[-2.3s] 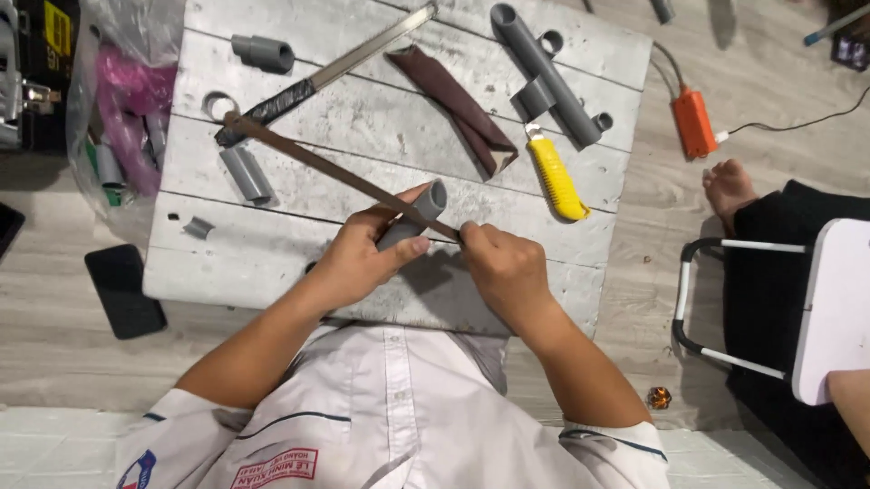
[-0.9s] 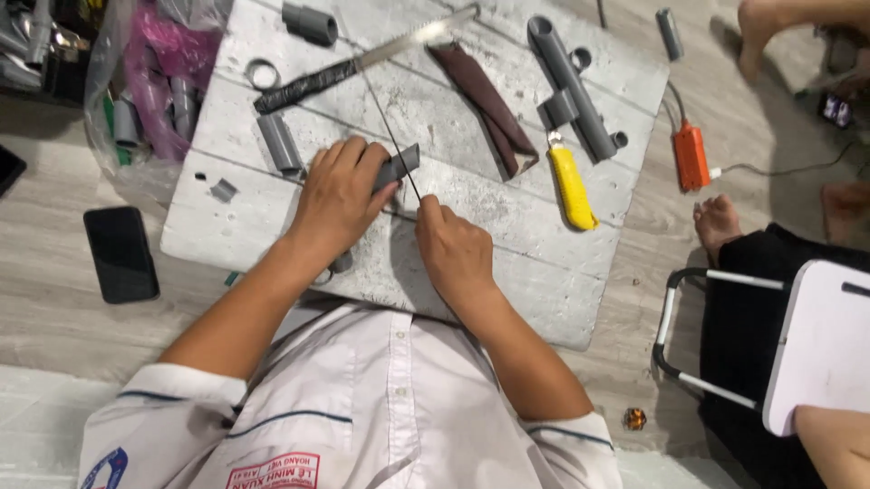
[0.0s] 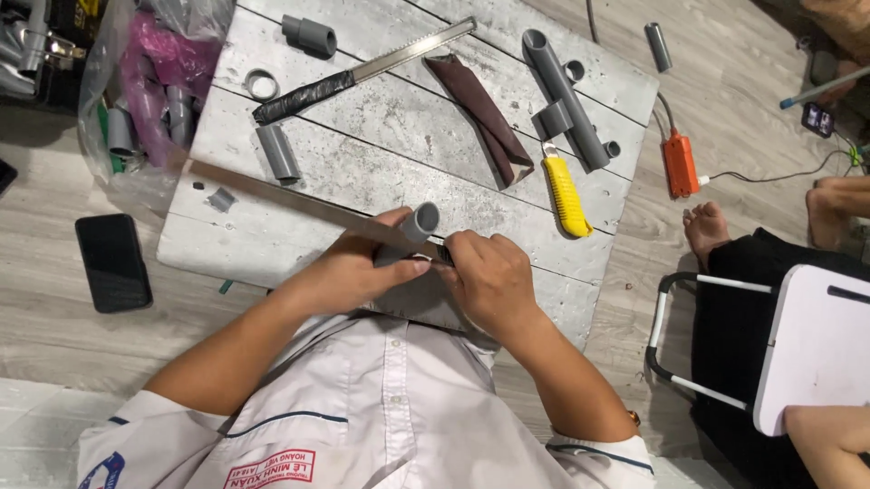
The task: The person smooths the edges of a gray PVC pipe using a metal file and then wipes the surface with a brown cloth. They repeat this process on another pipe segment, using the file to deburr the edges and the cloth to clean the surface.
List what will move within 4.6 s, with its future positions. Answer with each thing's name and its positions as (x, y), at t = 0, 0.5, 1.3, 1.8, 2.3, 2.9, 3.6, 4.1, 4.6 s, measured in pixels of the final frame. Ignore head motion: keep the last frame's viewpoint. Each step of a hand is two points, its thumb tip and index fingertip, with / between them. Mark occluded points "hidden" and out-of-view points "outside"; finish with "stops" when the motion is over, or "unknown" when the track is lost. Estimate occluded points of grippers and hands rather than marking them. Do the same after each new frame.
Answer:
gray PVC pipe with angled end: (408, 234) (414, 242) (410, 249) (398, 249) (408, 250) (425, 265) (422, 267) (395, 247) (420, 233)
rusty saw blade with short black grip: (333, 216) (342, 237) (343, 258) (363, 261) (364, 262) (335, 284) (348, 279) (339, 257) (366, 236)
left hand: (428, 264)/(416, 217) (424, 274)/(427, 239) (430, 276)/(423, 246) (418, 275)/(407, 261) (425, 277)/(418, 257) (430, 271)/(424, 272) (434, 276)/(418, 274) (400, 280)/(399, 259) (429, 262)/(426, 239)
right hand: (433, 259)/(450, 248) (457, 250)/(469, 257) (457, 281)/(466, 266) (465, 283)/(474, 269) (459, 286)/(472, 270) (451, 295)/(462, 270) (457, 296)/(470, 272) (461, 277)/(483, 269) (485, 280)/(493, 259)

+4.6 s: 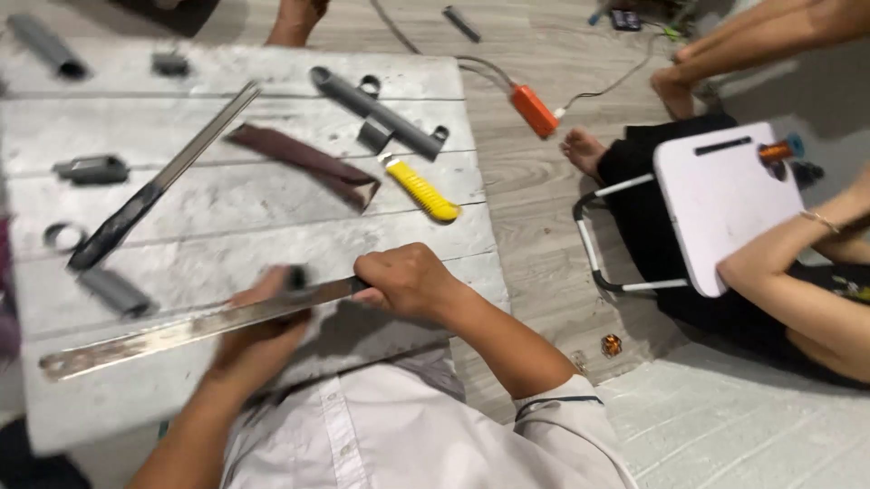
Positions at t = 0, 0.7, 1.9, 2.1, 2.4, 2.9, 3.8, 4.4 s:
gray PVC pipe with angled end: (292, 287) (253, 282) (279, 296) (253, 294) (288, 295) (198, 287) (289, 195) (305, 210)
rusty saw blade with short black grip: (217, 323) (262, 295) (240, 325) (259, 307) (232, 325) (290, 283) (323, 226) (323, 226)
left hand: (314, 308)/(302, 289) (277, 290)/(267, 291) (297, 307)/(287, 306) (281, 309)/(262, 283) (308, 309)/(295, 305) (229, 299)/(222, 293) (298, 216)/(289, 188) (311, 228)/(304, 209)
right hand: (354, 303)/(366, 277) (352, 284)/(367, 263) (342, 304)/(358, 279) (350, 299)/(369, 279) (334, 308)/(352, 281) (367, 283)/(384, 267) (313, 207)/(317, 179) (318, 205)/(317, 217)

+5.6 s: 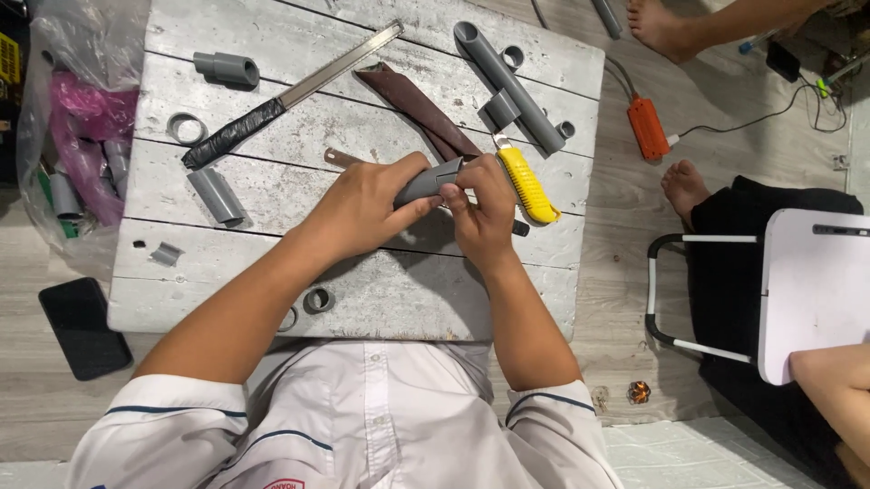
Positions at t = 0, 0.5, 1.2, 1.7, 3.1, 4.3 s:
gray PVC pipe with angled end: (426, 185) (432, 183) (433, 183) (434, 188) (368, 151) (383, 175)
rusty saw blade with short black grip: (435, 197) (435, 197) (435, 197) (435, 197) (443, 199) (416, 144)
left hand: (429, 200)/(423, 184) (436, 197)/(431, 187) (438, 197)/(423, 182) (443, 202)/(431, 196) (353, 124)/(402, 160) (396, 182)/(407, 190)
right hand: (447, 180)/(452, 195) (458, 176)/(450, 189) (461, 170)/(456, 197) (464, 176)/(456, 205) (491, 228)/(494, 206) (499, 237)/(499, 239)

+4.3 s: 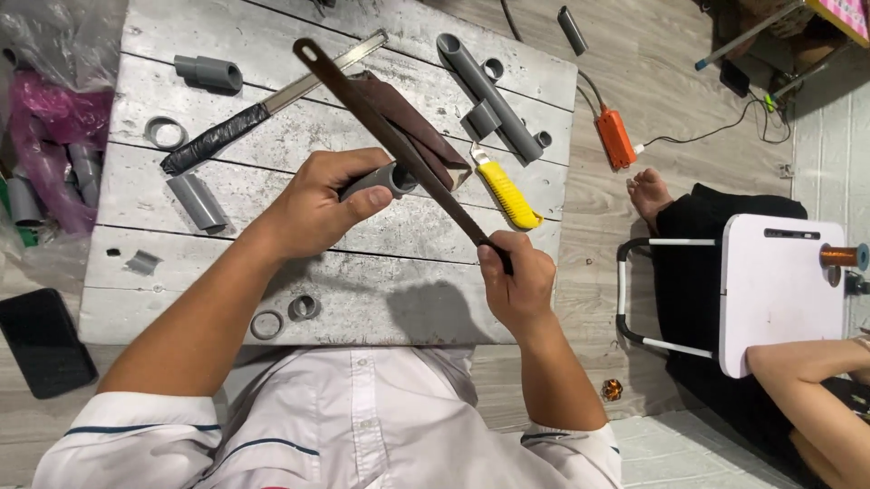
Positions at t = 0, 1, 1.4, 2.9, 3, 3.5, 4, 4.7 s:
gray PVC pipe with angled end: (377, 182) (372, 153) (399, 177) (376, 207) (377, 208) (377, 207) (343, 196) (328, 193)
rusty saw blade with short black grip: (405, 152) (398, 159) (396, 131) (351, 138) (353, 133) (349, 138) (382, 205) (344, 198)
left hand: (390, 189)/(400, 196) (392, 176)/(388, 184) (409, 189)/(405, 193) (393, 211)/(378, 215) (393, 214)/(378, 218) (391, 218)/(379, 209) (351, 224)/(340, 210) (341, 217)/(325, 217)
right hand: (487, 241)/(487, 244) (463, 242)/(460, 247) (456, 237)/(453, 241) (409, 231)/(404, 238) (411, 232)/(403, 240) (410, 234)/(404, 237) (429, 241)/(429, 250) (415, 256)/(418, 262)

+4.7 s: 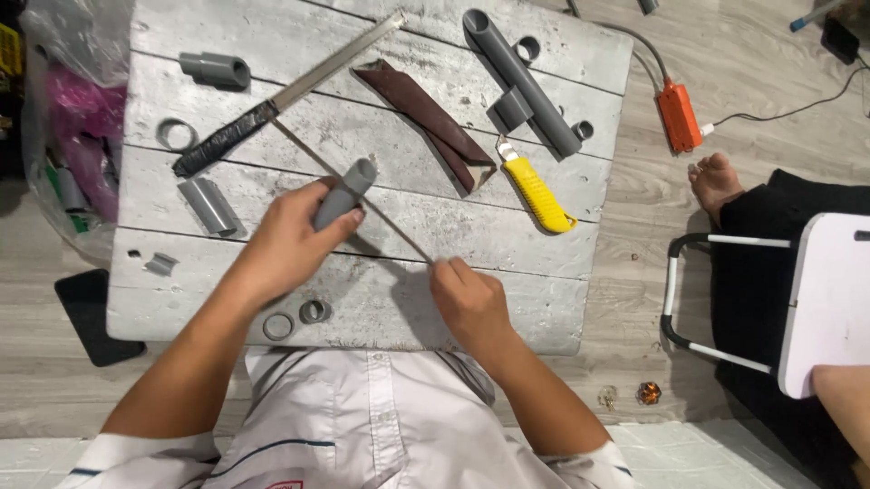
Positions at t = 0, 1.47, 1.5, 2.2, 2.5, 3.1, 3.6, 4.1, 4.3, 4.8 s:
gray PVC pipe with angled end: (344, 196) (351, 191) (353, 190) (405, 190) (418, 191) (380, 184) (294, 184) (234, 210) (212, 200) (117, 193)
rusty saw blade with short black grip: (362, 200) (456, 209) (455, 208) (444, 202) stops
short dark gray PVC ring: (314, 311) (314, 311) (314, 311) (314, 311) (314, 311) (314, 311) (314, 311) (319, 300) (328, 281) (328, 281)
left hand: (356, 222)/(342, 219) (357, 214)/(368, 190) (360, 214)/(372, 183) (402, 211)/(409, 177) (412, 211)/(418, 180) (373, 152)/(400, 177) (262, 149)/(304, 119) (209, 177)/(235, 142) (209, 192)/(205, 150) (129, 187)/(110, 139)
right hand: (432, 265)/(435, 272) (493, 269)/(502, 276) (491, 268)/(500, 275) (441, 178)/(438, 160) (457, 179)/(448, 175) (483, 166)/(477, 180) (436, 194)/(447, 195) (314, 309)/(312, 291) (342, 286)/(350, 272) (318, 218)/(323, 201)

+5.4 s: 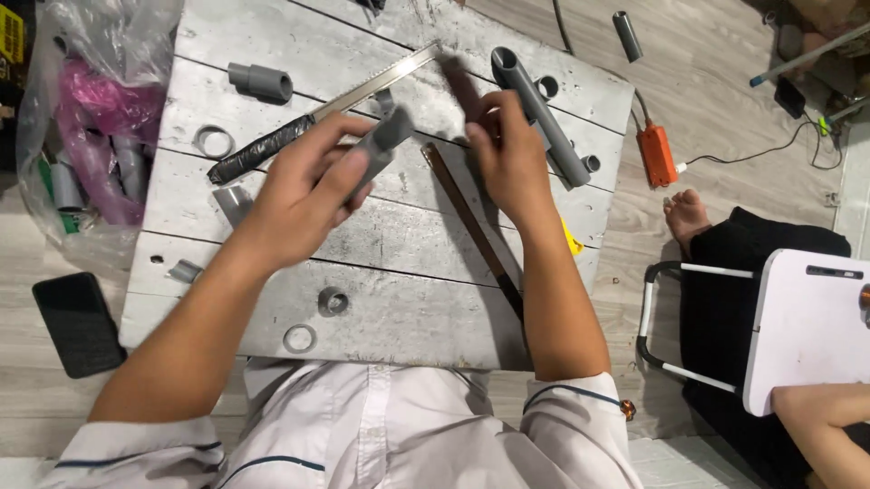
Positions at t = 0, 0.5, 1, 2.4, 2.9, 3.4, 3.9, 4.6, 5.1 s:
gray PVC pipe with angled end: (377, 149) (429, 180) (433, 186) (445, 180) (445, 180) (455, 185) (446, 135) (432, 161) (459, 190)
folded brown sanding cloth: (470, 106) (459, 154) (543, 118) (478, 158) (476, 167) (475, 179) (556, 143) (486, 180) (490, 176)
left hand: (362, 157)/(383, 136) (422, 164)/(449, 156) (426, 166)/(451, 149) (437, 176)/(456, 147) (445, 175)/(460, 146) (450, 182)/(467, 150) (445, 133)/(461, 113) (442, 167)/(455, 137) (460, 191)/(474, 170)
right hand: (472, 131)/(482, 112) (469, 169)/(482, 167) (548, 134)/(544, 137) (491, 152)/(475, 153) (486, 155)/(471, 159) (491, 163)/(468, 170) (567, 117)/(562, 118) (496, 154)/(505, 123) (509, 142)/(506, 105)

